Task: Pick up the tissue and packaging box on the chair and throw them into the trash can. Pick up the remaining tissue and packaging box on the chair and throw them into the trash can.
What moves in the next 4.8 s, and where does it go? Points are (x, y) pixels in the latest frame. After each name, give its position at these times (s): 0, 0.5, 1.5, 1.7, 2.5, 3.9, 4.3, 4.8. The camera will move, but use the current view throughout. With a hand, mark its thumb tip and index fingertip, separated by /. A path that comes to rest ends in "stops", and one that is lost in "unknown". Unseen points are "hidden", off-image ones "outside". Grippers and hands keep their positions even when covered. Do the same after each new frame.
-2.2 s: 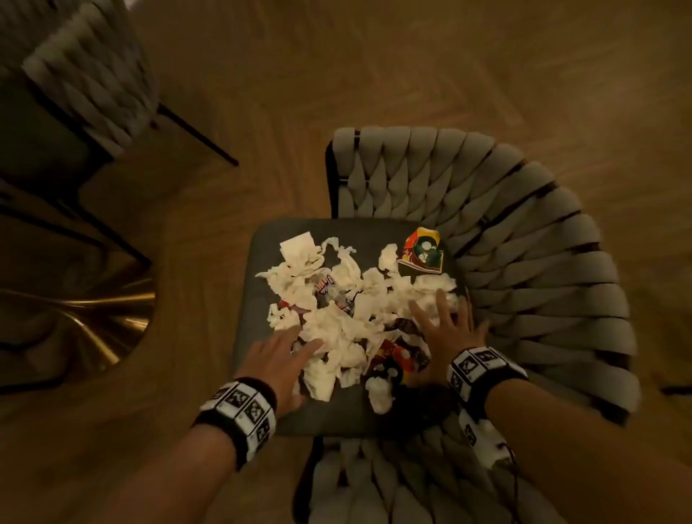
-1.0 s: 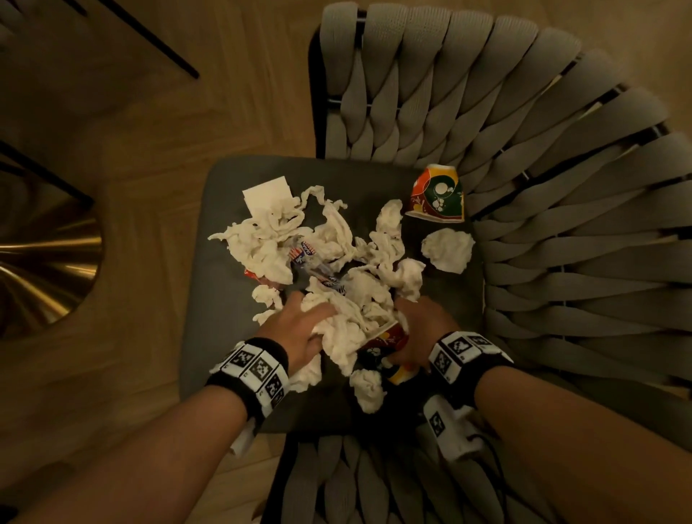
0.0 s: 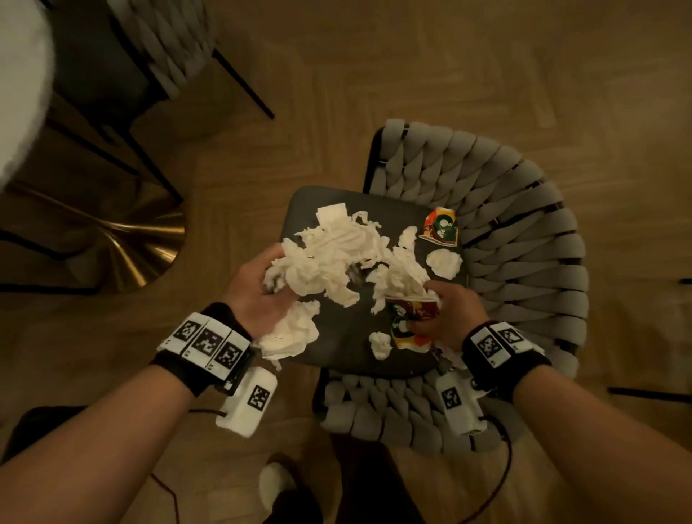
bunch of crumpled white tissues: (311, 270) outside outside outside hidden hidden hidden hidden
colorful paper cup with tissues: (412, 318) (156, 395) outside outside outside hidden hidden hidden
left hand: (309, 285)/(313, 260) outside outside outside outside outside (213, 387)/(219, 385) (343, 331)/(332, 304)
right hand: (408, 327)/(416, 298) (147, 415)/(159, 380) outside outside outside/(4, 455) (183, 484)/(193, 484) (436, 325)/(434, 330) (406, 272)/(436, 250)

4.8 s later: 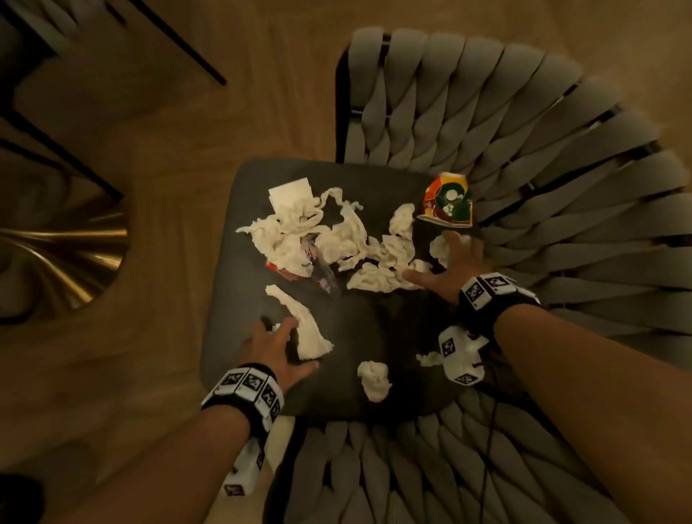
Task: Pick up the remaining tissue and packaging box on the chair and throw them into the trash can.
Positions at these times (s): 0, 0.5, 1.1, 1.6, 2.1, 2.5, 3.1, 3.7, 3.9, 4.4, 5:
tissue wad with plastic wrapper: (292, 238) (292, 238) (301, 240) (323, 261) (294, 256) (281, 272) (273, 292) (260, 306) (213, 326) outside outside
crushed colorful carton with tissues: (448, 201) (448, 201) (435, 198) (433, 208) (383, 228) (381, 234) (377, 267) (367, 276) (313, 290) outside outside
left hand: (317, 369)/(299, 329) (294, 281)/(296, 276) (339, 294)/(334, 219) (329, 278)/(333, 250) (307, 265)/(310, 241) (288, 284)/(290, 256) (278, 302)/(280, 274) (246, 317)/(244, 286) (160, 371)/(154, 333) outside outside
right hand: (401, 273)/(441, 236) (408, 277)/(418, 259) (434, 205)/(434, 174) (411, 230)/(427, 206) (369, 251)/(368, 205) (375, 260)/(373, 217) (370, 296)/(361, 248) (346, 294)/(355, 258) (279, 321)/(287, 275) outside outside

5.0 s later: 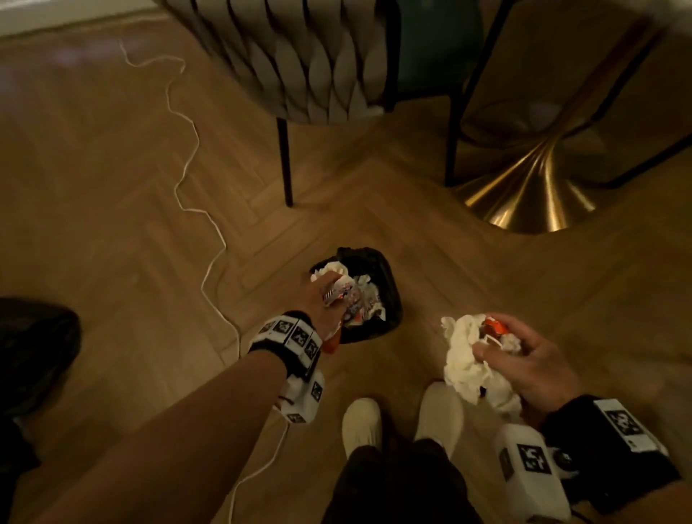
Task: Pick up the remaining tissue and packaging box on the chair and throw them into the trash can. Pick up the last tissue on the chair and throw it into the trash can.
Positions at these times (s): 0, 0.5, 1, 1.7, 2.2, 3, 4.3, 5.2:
tissue wad with plastic wrapper: (337, 286) (362, 304) (358, 301) stops
crushed colorful carton with tissues: (489, 340) (455, 313) (358, 291) (351, 298) stops
left hand: (347, 296)/(338, 274) (356, 309)/(344, 294) (313, 354)/(319, 348) (379, 389)/(391, 383) outside outside outside outside
right hand: (466, 354)/(475, 325) (430, 320)/(437, 300) (339, 295)/(359, 268) (555, 396)/(555, 393) unknown

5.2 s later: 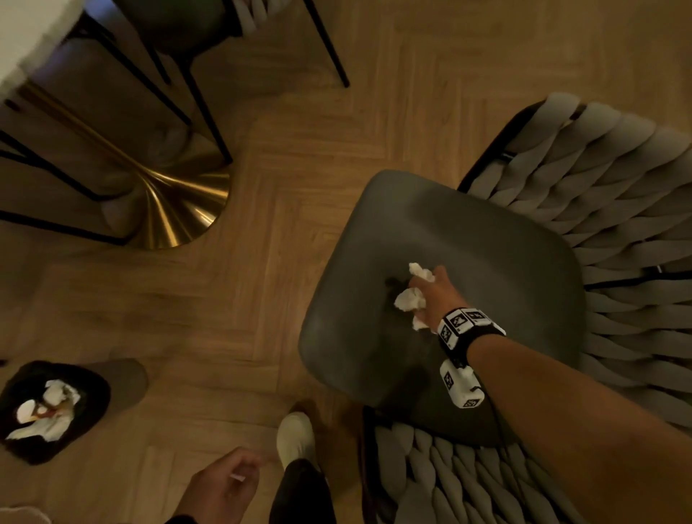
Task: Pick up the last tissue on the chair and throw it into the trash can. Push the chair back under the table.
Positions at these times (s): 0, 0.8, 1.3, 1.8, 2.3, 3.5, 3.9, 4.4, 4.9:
small bunch of white tissue scraps: (415, 295) (269, 336) (13, 412) (46, 409) stops
gray woven-back chair: (508, 319) (508, 319) (508, 319) (508, 319) (508, 319) (508, 319) (508, 319) (504, 325) (469, 331)
left hand: (257, 481)/(269, 464) outside unknown
right hand: (415, 313)/(411, 288) (220, 372)/(227, 333) outside (5, 428)/(15, 405) outside outside outside outside outside

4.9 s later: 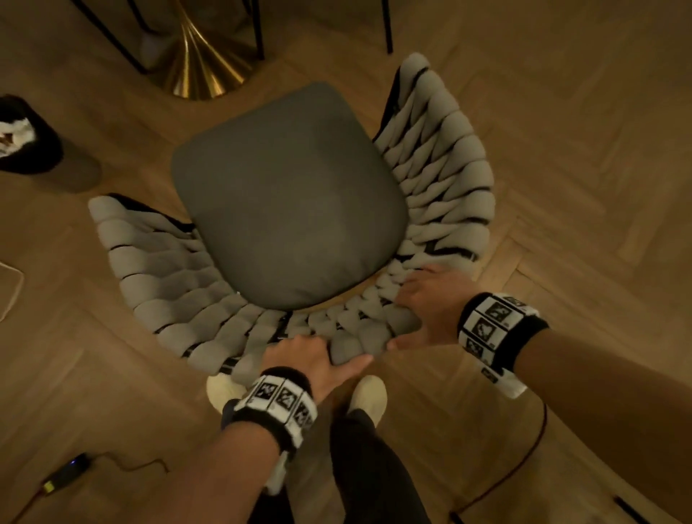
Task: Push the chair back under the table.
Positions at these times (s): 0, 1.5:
gray woven-back chair: (308, 221) (32, 15)
left hand: (374, 359)/(333, 354) (11, 107)/(7, 129)
right hand: (386, 348)/(400, 303) (55, 102)/(133, 106)

